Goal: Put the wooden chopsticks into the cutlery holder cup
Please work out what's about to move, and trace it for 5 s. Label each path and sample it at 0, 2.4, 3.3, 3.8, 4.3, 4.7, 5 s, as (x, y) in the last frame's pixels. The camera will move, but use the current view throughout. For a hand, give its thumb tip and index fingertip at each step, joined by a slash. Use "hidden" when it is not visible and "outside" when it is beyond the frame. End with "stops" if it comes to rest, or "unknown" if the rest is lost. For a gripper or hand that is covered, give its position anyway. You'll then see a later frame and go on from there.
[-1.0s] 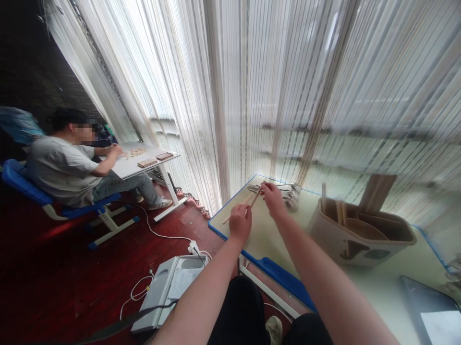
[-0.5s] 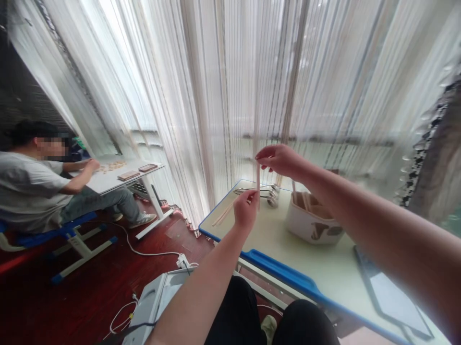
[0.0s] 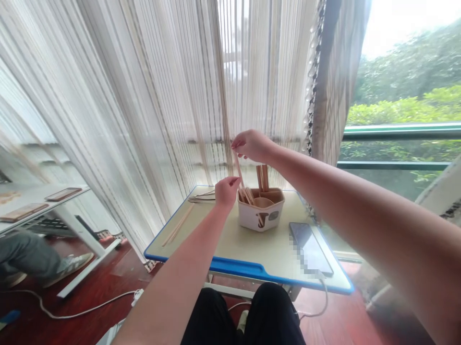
light wooden chopstick: (241, 178) (243, 191) hidden hidden hidden hidden hidden
light wooden chopstick: (180, 226) (180, 226) (187, 219) (189, 220) (193, 218) stops
left hand: (240, 180)/(240, 181) (238, 190)/(238, 187) (181, 226)/(182, 224) (183, 224)/(183, 225) (187, 223)/(189, 222) (188, 224)/(189, 224) (187, 228)/(189, 225)
right hand: (236, 151)/(232, 150) (238, 172)/(234, 170) (196, 217)/(189, 210) (199, 215)/(193, 208) (202, 203)/(202, 203) (203, 203)/(202, 203) (208, 201)/(207, 201)

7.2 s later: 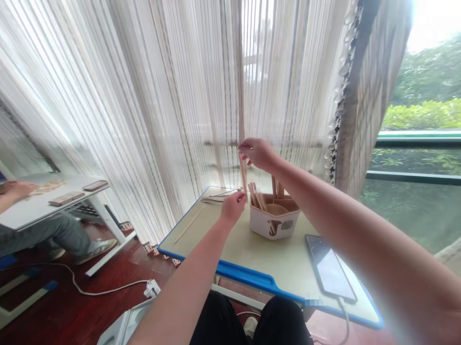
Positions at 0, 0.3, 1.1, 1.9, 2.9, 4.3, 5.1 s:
light wooden chopstick: (244, 178) (249, 176) (252, 189) (255, 197) hidden hidden hidden
light wooden chopstick: (187, 226) (187, 226) (187, 226) (187, 226) (192, 220) (201, 210) (250, 172)
left hand: (246, 196)/(247, 197) (251, 192)/(250, 195) (253, 193)/(252, 192) (248, 200)/(245, 196) (183, 226)/(187, 225) (201, 227)/(203, 224) (252, 191)/(250, 192)
right hand: (239, 150)/(238, 152) (247, 146)/(245, 149) (253, 171)/(249, 173) (249, 178)/(249, 181) (198, 215)/(199, 212) (201, 193)/(201, 194) (250, 150)/(251, 152)

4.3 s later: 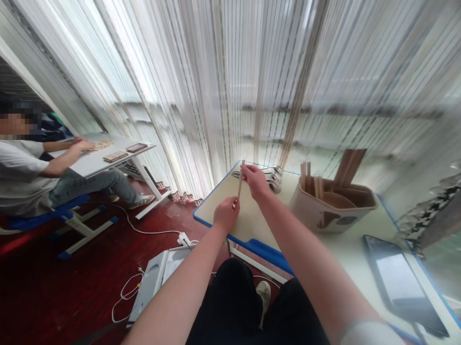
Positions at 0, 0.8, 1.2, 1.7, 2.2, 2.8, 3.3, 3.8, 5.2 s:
light wooden chopstick: (240, 185) (332, 145) (327, 170) (317, 179) hidden hidden hidden hidden hidden
slotted metal ladle: (260, 177) (260, 177) (260, 177) (260, 177) (260, 177) (260, 177) (259, 176) (257, 170) (414, 197)
left hand: (238, 202)/(239, 200) (315, 172)/(310, 173) (304, 162)/(299, 162) (276, 165)/(275, 164) (243, 178)/(247, 171) (241, 181)/(245, 174) (244, 179)/(245, 174) unknown
right hand: (242, 166)/(241, 168) (346, 107)/(343, 111) (322, 143)/(318, 145) (311, 168)/(317, 172) (267, 178)/(260, 172) (259, 176)/(261, 176) (259, 175)/(255, 174) (255, 170)/(248, 169) (412, 200)/(397, 191)

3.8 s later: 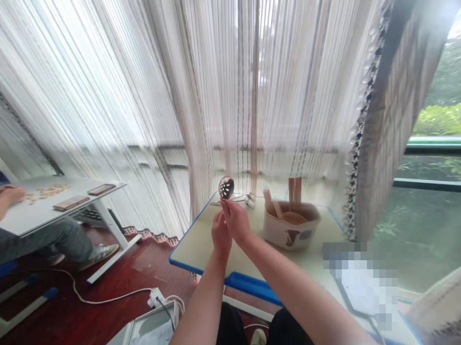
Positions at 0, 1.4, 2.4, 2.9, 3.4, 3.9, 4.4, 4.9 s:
slotted metal ladle: (225, 203) (328, 208) (326, 213) stops
right hand: (225, 203)/(220, 202) (333, 212)/(325, 206) (333, 218)/(324, 213) (330, 217)/(323, 214) (330, 217)/(323, 215) (296, 242)/(293, 235) (234, 208)/(234, 207) (238, 200)/(238, 198)

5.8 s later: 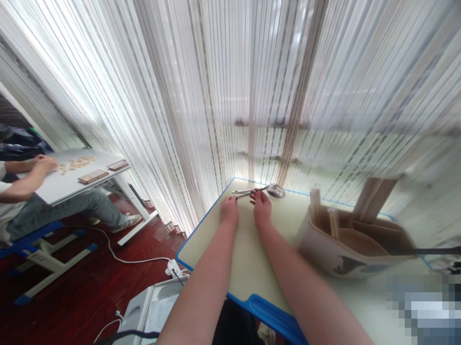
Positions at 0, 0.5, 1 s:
slotted metal ladle: (252, 194) (338, 189) outside
left hand: (237, 200)/(238, 196) (310, 212)/(307, 196) outside
right hand: (258, 191)/(254, 189) (426, 199)/(390, 176) unknown

